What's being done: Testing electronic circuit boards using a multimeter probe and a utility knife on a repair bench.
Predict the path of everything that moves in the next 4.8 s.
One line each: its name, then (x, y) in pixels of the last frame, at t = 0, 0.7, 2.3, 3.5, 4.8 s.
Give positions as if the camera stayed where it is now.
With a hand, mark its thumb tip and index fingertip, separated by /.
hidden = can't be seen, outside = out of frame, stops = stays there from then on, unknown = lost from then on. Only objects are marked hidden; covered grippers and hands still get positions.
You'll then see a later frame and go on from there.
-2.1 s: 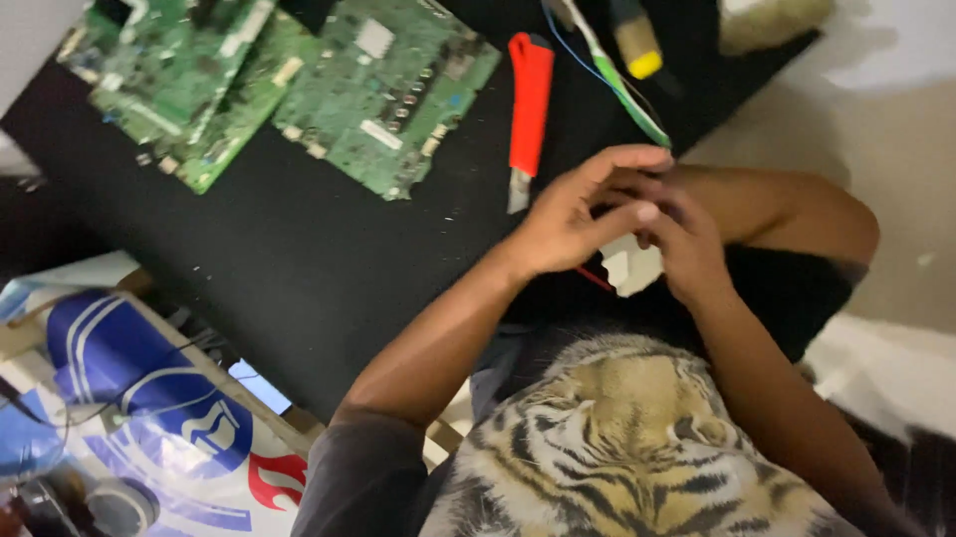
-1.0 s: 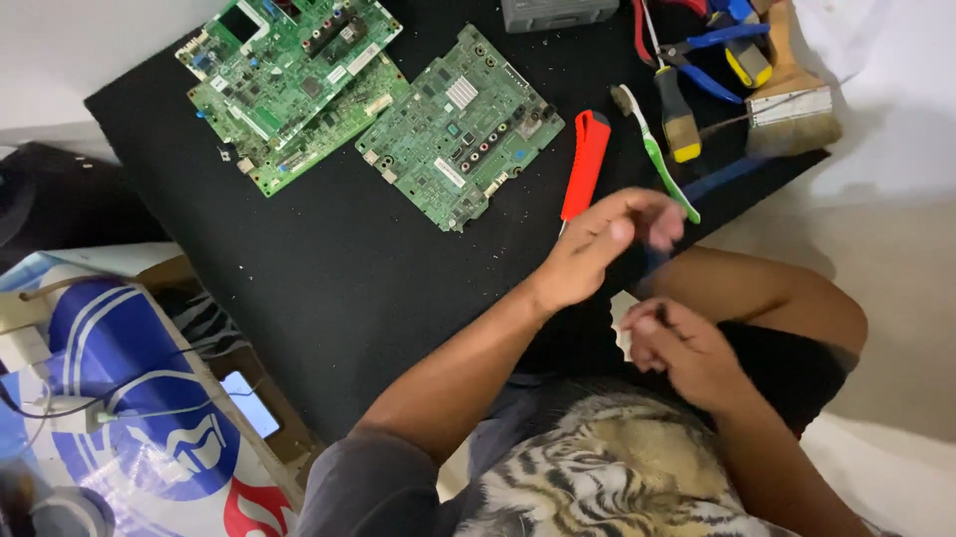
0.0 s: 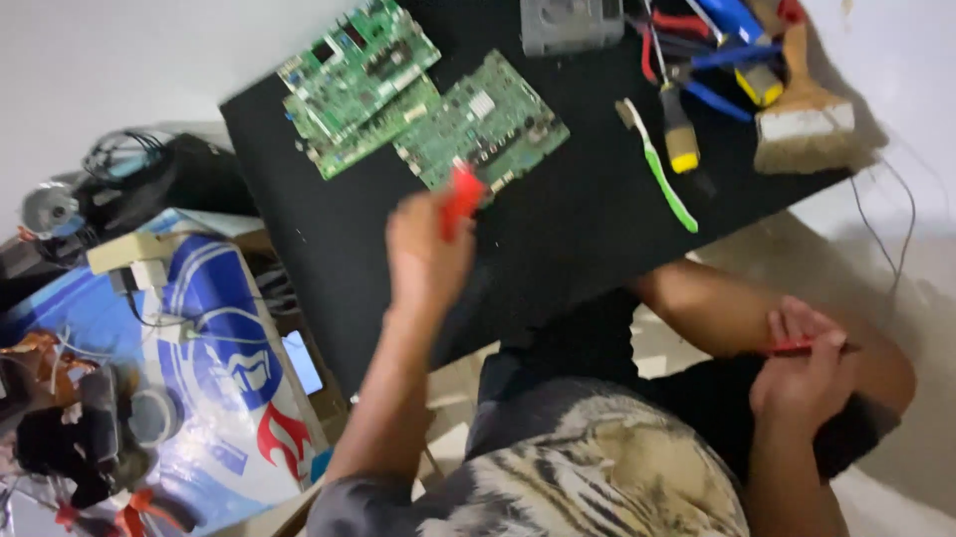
red utility knife: (457, 204) (383, 218) stops
green circuit board: (481, 131) (490, 131) (565, 150) (589, 186) (650, 205)
red multimeter probe: (796, 348) (755, 333) hidden (748, 337) (737, 300)
black multimeter probe: (836, 349) (789, 324) hidden (781, 327) (755, 293)
left hand: (460, 225)/(448, 195) (523, 187)/(507, 142) (520, 130)/(511, 80) (518, 128)/(544, 90) (573, 164)/(587, 117)
right hand: (836, 334)/(813, 321) (786, 310)/(761, 301) (686, 291)/(696, 265) (781, 310)/(755, 306) (711, 303)/(722, 285)

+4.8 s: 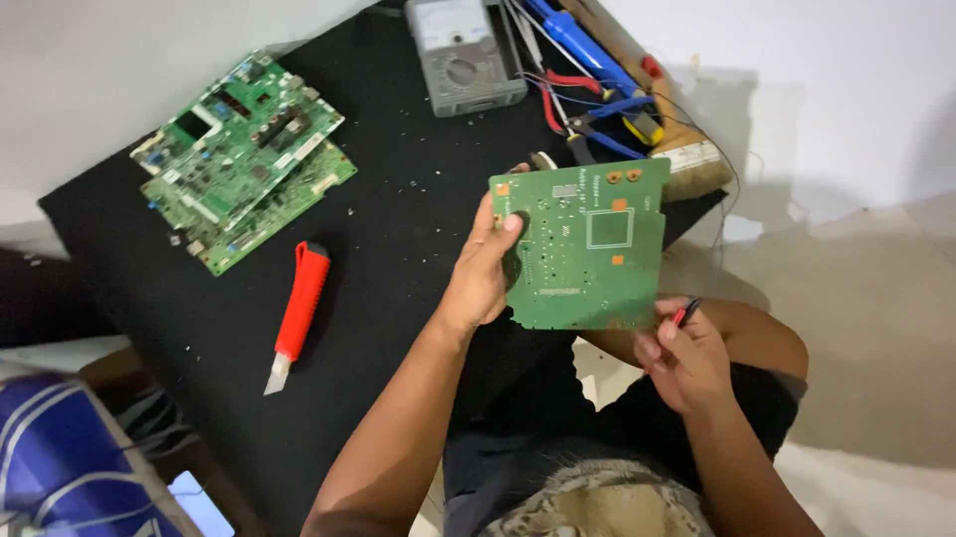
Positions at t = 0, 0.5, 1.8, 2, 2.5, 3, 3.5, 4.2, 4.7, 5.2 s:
green circuit board: (581, 246) (620, 273) (602, 254) (576, 260) (573, 265) (561, 259) stops
red multimeter probe: (677, 319) (750, 324) (711, 321) (686, 321) (705, 325) (593, 274) (424, 171) (405, 163) (460, 184) (448, 183)
black multimeter probe: (690, 310) (768, 324) (716, 308) (691, 308) (741, 327) (631, 293) (633, 287) (771, 274) (565, 238) (548, 243)
left hand: (517, 220)/(517, 172) (540, 248)/(548, 223) (535, 234)/(532, 200) (505, 210)/(508, 207) (527, 222)/(528, 212) (584, 276)/(600, 265) (424, 173)/(429, 167) (421, 161)/(413, 157) (483, 196)/(478, 193) (470, 195)/(466, 187)
right hand: (656, 327)/(660, 308) (713, 308)/(722, 310) (672, 311)/(679, 300) (650, 314)/(656, 301) (733, 315)/(723, 293) (599, 279)/(600, 255) (638, 269)/(610, 281) (800, 259)/(745, 232) (557, 223)/(545, 223) (523, 226)/(521, 223)

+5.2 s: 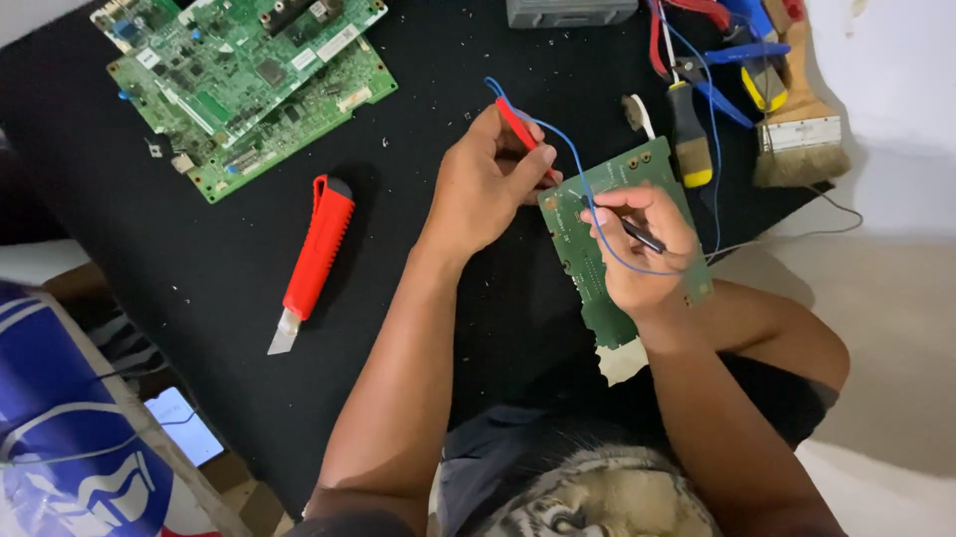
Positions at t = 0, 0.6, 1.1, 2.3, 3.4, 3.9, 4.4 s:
right hand: (603, 200)/(601, 196) (591, 210)/(590, 203) (577, 201)/(585, 201) (598, 209)/(595, 204) stops

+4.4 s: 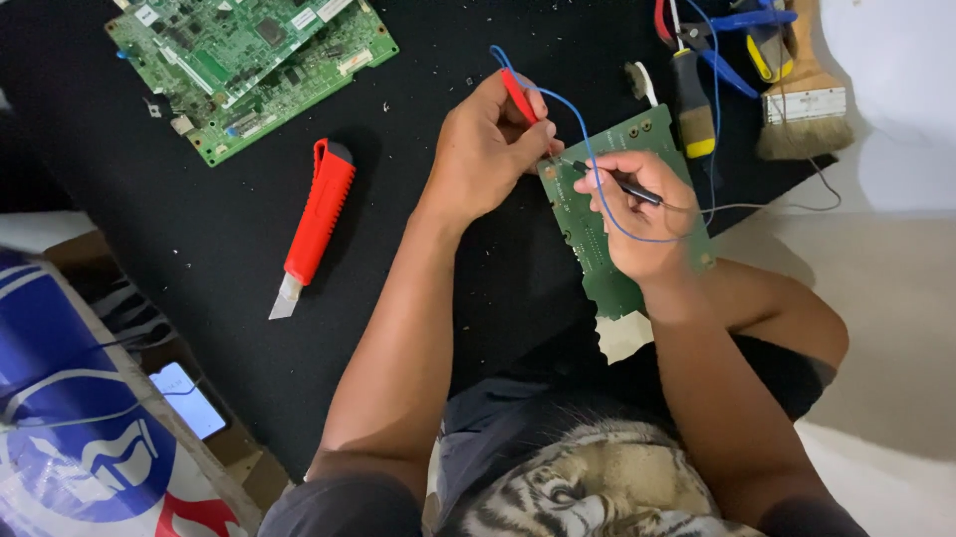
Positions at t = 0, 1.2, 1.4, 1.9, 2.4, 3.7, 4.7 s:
black multimeter probe: (626, 185) (624, 186) (623, 186) (629, 187) (618, 194) (614, 198) (657, 191)
left hand: (549, 123)/(539, 114) (557, 125)/(544, 119) (555, 126)/(545, 119) (556, 124)/(544, 115) (553, 120)/(541, 113) (551, 121)/(543, 112) (544, 98)/(533, 92)
right hand: (599, 167)/(592, 162) (596, 170)/(591, 165) (595, 173)/(589, 166) (598, 172)/(597, 161) (584, 183)/(582, 170) (579, 187)/(578, 175) (634, 177)/(630, 171)

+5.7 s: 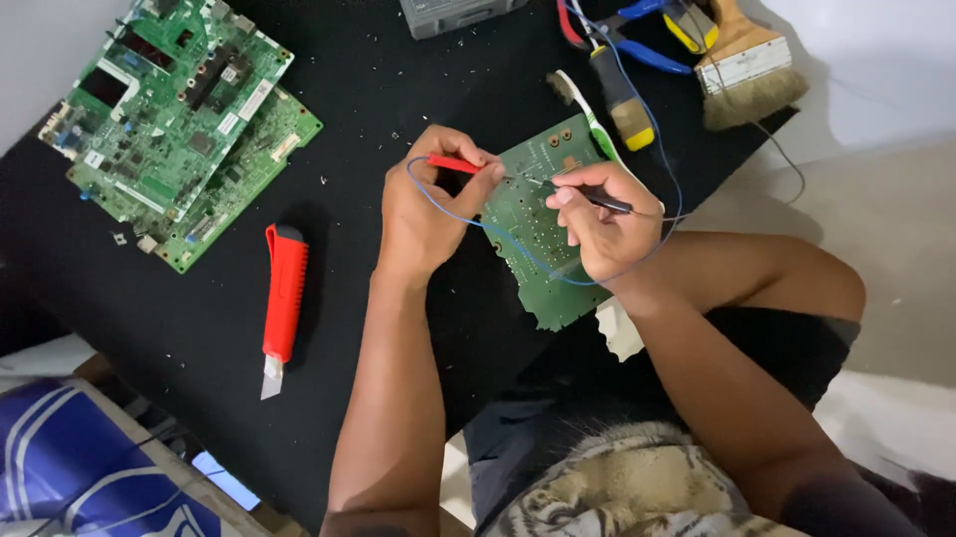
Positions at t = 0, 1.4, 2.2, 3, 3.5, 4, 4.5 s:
black multimeter probe: (593, 197) (589, 197) (589, 204) (573, 205) stops
right hand: (562, 188)/(560, 182) (562, 187)/(555, 183) (561, 194)/(556, 184) (540, 199)/(536, 191) (546, 197)/(543, 194) (540, 203)/(534, 191) (549, 200)/(542, 190)

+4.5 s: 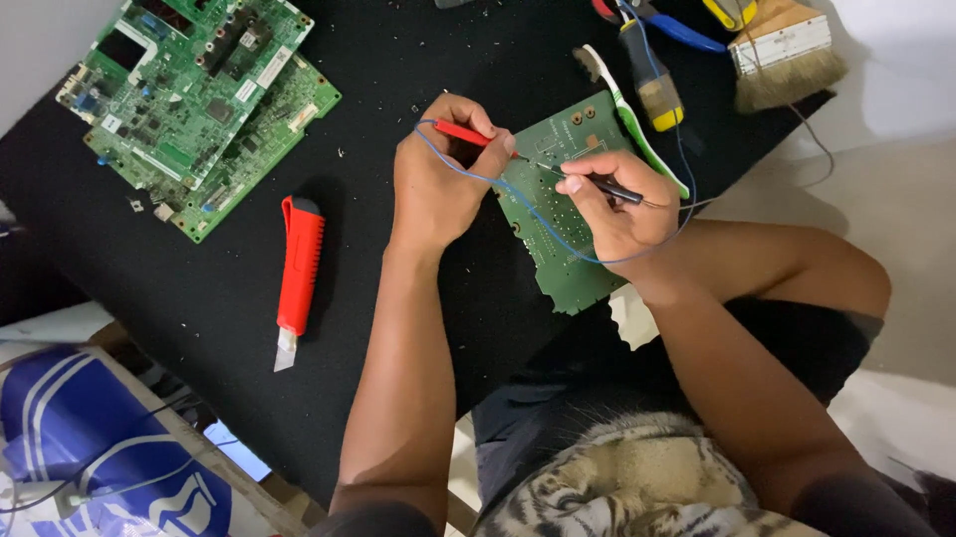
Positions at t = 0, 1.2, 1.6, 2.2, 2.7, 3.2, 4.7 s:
red multimeter probe: (469, 136) (469, 136) (470, 136) (472, 136) (471, 135) (468, 133) (450, 127)
black multimeter probe: (602, 185) (600, 187) (601, 186) (609, 179) (601, 179) (632, 143) (629, 228)
left hand: (506, 136)/(490, 139) (505, 136)/(489, 139) (507, 137)/(490, 138) (510, 141)/(490, 140) (510, 139)/(491, 141) (507, 135)/(488, 137) (487, 121)/(471, 127)
right hand: (571, 178)/(564, 168) (567, 182)/(560, 172) (570, 180)/(562, 168) (577, 171)/(576, 164) (570, 171)/(567, 163) (613, 128)/(611, 119) (616, 219)/(613, 198)

